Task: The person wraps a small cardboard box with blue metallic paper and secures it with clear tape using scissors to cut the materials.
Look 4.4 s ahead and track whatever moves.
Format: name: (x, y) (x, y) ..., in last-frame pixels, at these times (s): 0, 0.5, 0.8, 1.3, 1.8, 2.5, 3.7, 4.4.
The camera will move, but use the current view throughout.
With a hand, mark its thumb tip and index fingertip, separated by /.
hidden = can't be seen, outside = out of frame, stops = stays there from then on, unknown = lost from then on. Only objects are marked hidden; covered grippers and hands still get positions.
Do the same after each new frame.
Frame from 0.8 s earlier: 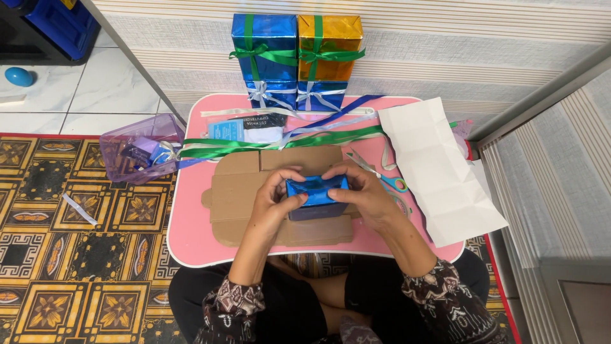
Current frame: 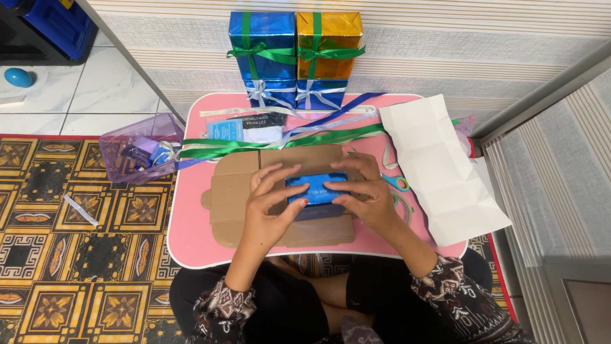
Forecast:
small box wrapped in blue metallic paper: (316, 195) (317, 193) (316, 191) (315, 181) (317, 174) (314, 175) stops
roll of clear tape: (400, 209) (400, 209) (400, 209) (400, 209) (400, 209) (400, 209) (332, 201) (328, 198)
scissors with blue handles: (390, 179) (390, 179) (390, 179) (390, 179) (375, 162) (348, 153) (352, 171) (352, 171)
left hand: (307, 198)/(308, 184) (307, 199)/(309, 187) (312, 201)/(318, 183) (310, 189)/(316, 177) (309, 182)/(315, 171) (309, 181)/(313, 171) stops
right hand: (331, 199)/(327, 182) (326, 204)/(324, 183) (327, 199)/(324, 181) (325, 185)/(320, 171) (381, 167)/(375, 159) (358, 167)/(362, 166) (371, 163)/(356, 146) (380, 163)/(356, 149)

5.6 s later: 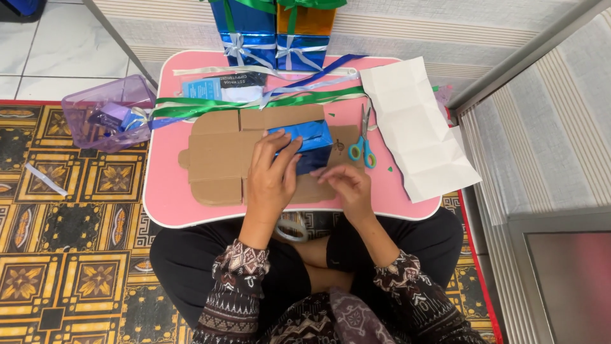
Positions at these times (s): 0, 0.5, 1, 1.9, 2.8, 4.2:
small box wrapped in blue metallic paper: (304, 145) (305, 144) (307, 144) (307, 148) (311, 151) (314, 179)
left hand: (299, 152)/(302, 138) (301, 151)/(304, 137) (301, 152)/(305, 141) (303, 157)/(304, 146) (305, 158)/(306, 148) (299, 154)/(299, 152)
right hand: (324, 176)/(319, 176) (336, 170)/(328, 165) (338, 166)/(330, 157) (321, 153)/(317, 138) (323, 158)/(322, 137) (308, 104)/(306, 104)

